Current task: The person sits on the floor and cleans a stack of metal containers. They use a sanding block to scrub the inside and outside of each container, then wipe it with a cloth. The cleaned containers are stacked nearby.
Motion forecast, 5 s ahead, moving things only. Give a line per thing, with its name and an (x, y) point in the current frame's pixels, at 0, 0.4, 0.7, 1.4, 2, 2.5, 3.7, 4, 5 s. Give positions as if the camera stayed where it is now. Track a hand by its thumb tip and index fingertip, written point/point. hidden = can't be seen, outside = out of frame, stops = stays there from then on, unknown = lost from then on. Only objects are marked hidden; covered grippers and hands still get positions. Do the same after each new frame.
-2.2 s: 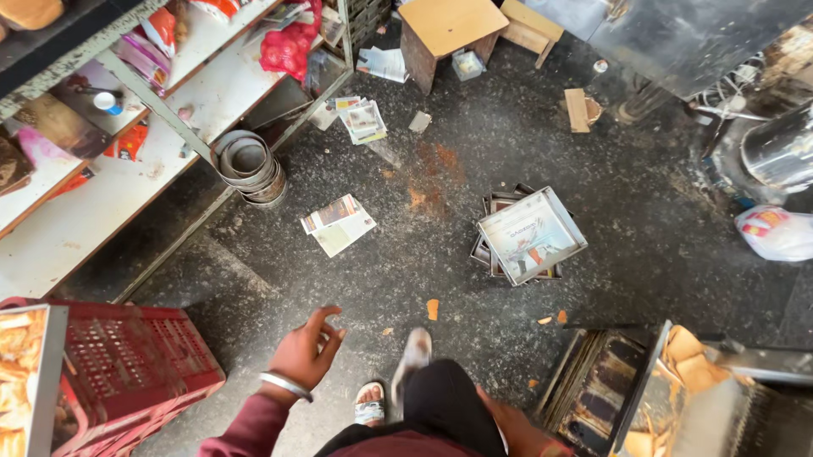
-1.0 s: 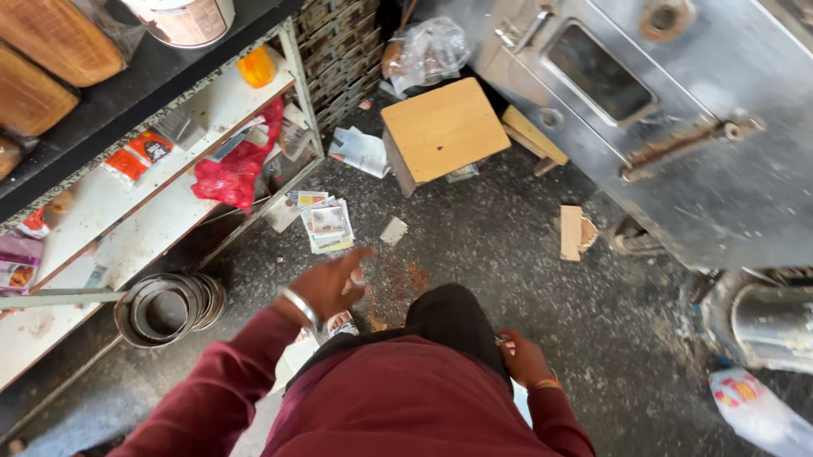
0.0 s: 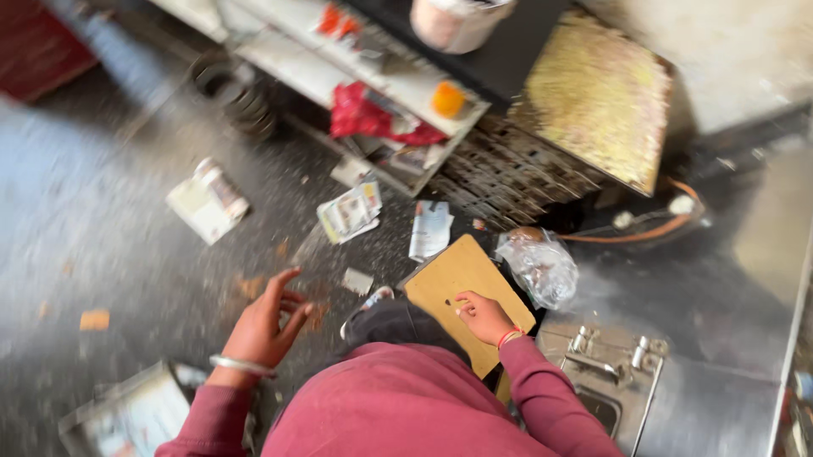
wooden stool with yellow top: (467, 292) (467, 292) (467, 292) (464, 309) (438, 314) (395, 315) (395, 315) (396, 315) (404, 317)
small square tin of grease: (438, 337) (438, 337) (438, 337) (438, 337) (438, 337) (404, 329) (344, 314) (300, 308) (300, 308)
left hand: (308, 311)/(296, 272) (270, 440)/(250, 422) (301, 397)/(291, 392) (431, 315)/(429, 321) (434, 341)/(435, 340) (383, 319)/(393, 333) (388, 318)/(379, 319) (389, 326)/(375, 321) (424, 351)/(397, 327)
right hand: (460, 309)/(459, 297) (409, 292)/(401, 278) (351, 281)/(339, 273) (325, 271)/(327, 277) (313, 266)/(312, 270) (308, 264)/(306, 268) (317, 282)/(317, 285) (308, 281)/(306, 283) (291, 258)/(284, 253)

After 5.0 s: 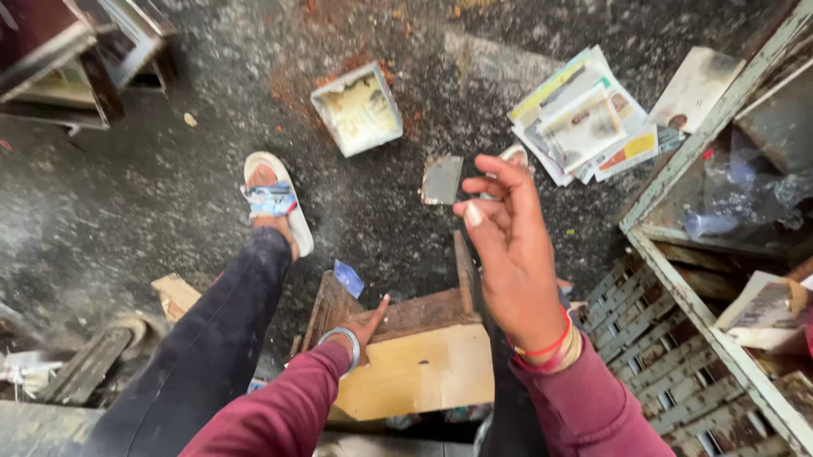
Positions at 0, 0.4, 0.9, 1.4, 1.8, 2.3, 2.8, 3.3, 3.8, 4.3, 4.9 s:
wooden stool with yellow top: (406, 359) (396, 351) (415, 351) (331, 396) hidden hidden hidden hidden hidden hidden hidden
left hand: (367, 370)/(389, 301) (369, 319)/(398, 251) (402, 293)/(408, 238) (432, 289)/(404, 251) outside/(347, 317) outside/(389, 427) (311, 437)/(308, 358) (309, 282)/(327, 175) (304, 294)/(292, 191) (318, 299)/(315, 222) (320, 302)/(337, 172)
right hand: (473, 216)/(483, 170) (547, 189)/(551, 126) outside (791, 387)/outside outside unknown

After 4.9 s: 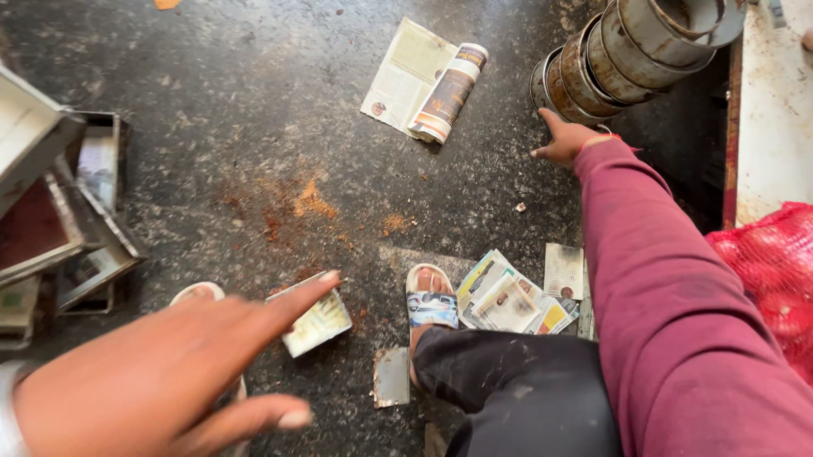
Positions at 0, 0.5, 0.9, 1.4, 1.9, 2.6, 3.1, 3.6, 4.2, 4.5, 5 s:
stack of round metal tins: (629, 57) (629, 57) (629, 57) (629, 57) (629, 57) (629, 57) (629, 57) (629, 57) (603, 61) (600, 59) (587, 54)
left hand: (296, 411)/(315, 282) (233, 321)/(246, 240) (225, 310)/(233, 250) (205, 314)/(207, 265) (184, 338)/(195, 294) (188, 340)/(203, 292) (180, 344)/(193, 296) (182, 342)/(193, 301) (173, 344)/(192, 306) (189, 328)/(210, 296) (193, 360)/(219, 305)
right hand: (536, 148)/(550, 103) (524, 111)/(546, 79) (522, 123)/(546, 86) (523, 103)/(552, 75) (525, 110)/(549, 79) (517, 106)/(548, 79) (520, 108)/(546, 81) (509, 105)/(553, 76) (503, 99)/(550, 76) (501, 105)/(541, 80) (501, 142)/(522, 110)

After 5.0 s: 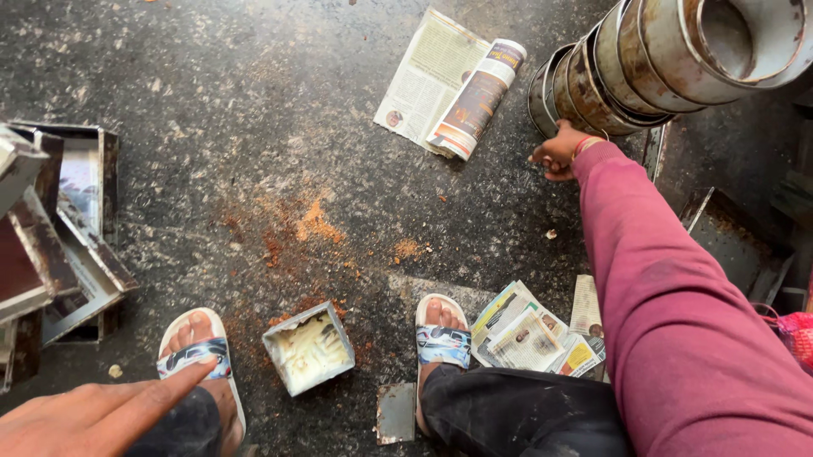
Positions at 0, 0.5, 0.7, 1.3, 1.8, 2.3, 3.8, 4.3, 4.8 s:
stack of round metal tins: (654, 63) (627, 105) (613, 127) (590, 190) (578, 198) stops
round tin with golden-brown side: (737, 34) (737, 34) (737, 34) (737, 34) (737, 34) (737, 34) (646, 171) (662, 80) (319, 258)
left hand: (168, 440)/(201, 368) outside/(209, 456) outside outside outside/(282, 428) outside outside/(269, 400) outside/(217, 370) (149, 456)/(145, 379)
right hand: (535, 160)/(563, 120) (537, 219)/(554, 168) (544, 242)/(543, 188) (547, 300)/(532, 241) (388, 305)/(338, 265) outside (592, 226)/(608, 215) (635, 237)/(655, 240) outside

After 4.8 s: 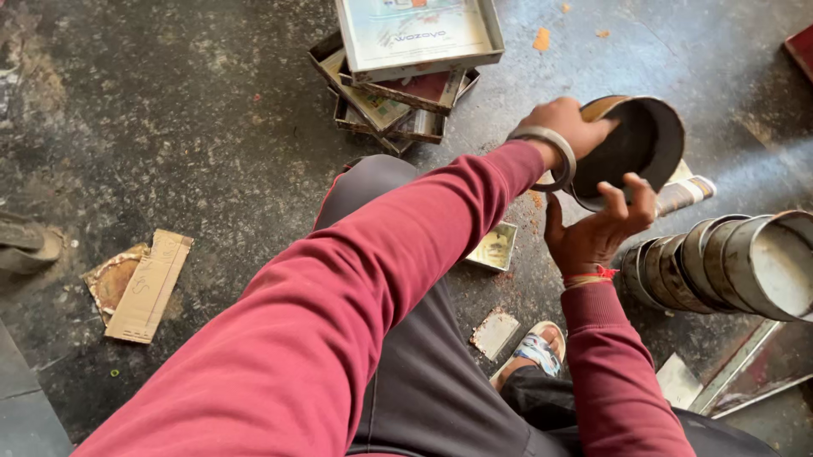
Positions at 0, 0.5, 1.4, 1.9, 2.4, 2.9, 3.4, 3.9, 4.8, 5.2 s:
small square tin of grease: (493, 246) (493, 246) hidden hidden hidden (541, 276) (559, 276) stops
round tin with golden-brown side: (628, 150) (605, 163) (561, 187) (561, 180) (544, 159) (541, 168) (564, 171) (629, 166) (595, 164) (602, 156)
flat rusty metal scraper: (494, 333) (494, 333) (471, 336) hidden hidden hidden (676, 163) (750, 165) (704, 177) (719, 182)
right hand: (554, 189)/(606, 180) (514, 315)/(532, 317) (465, 328)/(470, 322) (495, 262)/(494, 253) (501, 254)/(492, 250) (567, 252)/(551, 249) (712, 177)/(707, 155) (806, 165)/(796, 144) (704, 160)/(737, 134) (721, 164)/(760, 139)

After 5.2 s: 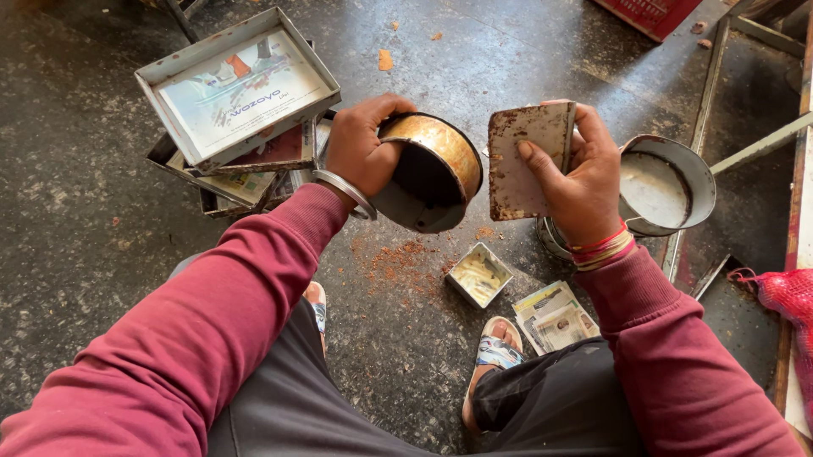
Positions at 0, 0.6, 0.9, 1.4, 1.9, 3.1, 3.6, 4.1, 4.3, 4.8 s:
round tin with golden-brown side: (427, 173) (424, 182) (425, 193) (411, 225) (418, 202) (413, 171) (429, 146) (429, 131) stops
flat rusty metal scraper: (530, 161) (522, 168) (491, 185) (466, 211) (507, 171) (458, 205) (465, 201) (519, 175) (509, 184) (494, 195)
left hand: (395, 134)/(410, 109) (398, 144)/(414, 124) (414, 161)/(424, 139) (421, 185)/(433, 163) (431, 150)/(420, 143) (418, 133)/(393, 143) (405, 118)/(403, 149) (404, 105)/(409, 136) (400, 103)/(406, 134) (396, 91)/(389, 129)
right hand: (525, 144)/(544, 110) (516, 152)/(532, 118) (483, 176)/(495, 135) (458, 221)/(470, 179) (497, 160)/(524, 134) (453, 203)/(470, 163) (454, 196)/(481, 157) (510, 157)/(549, 122) (498, 163)/(535, 128) (481, 172)/(519, 146)

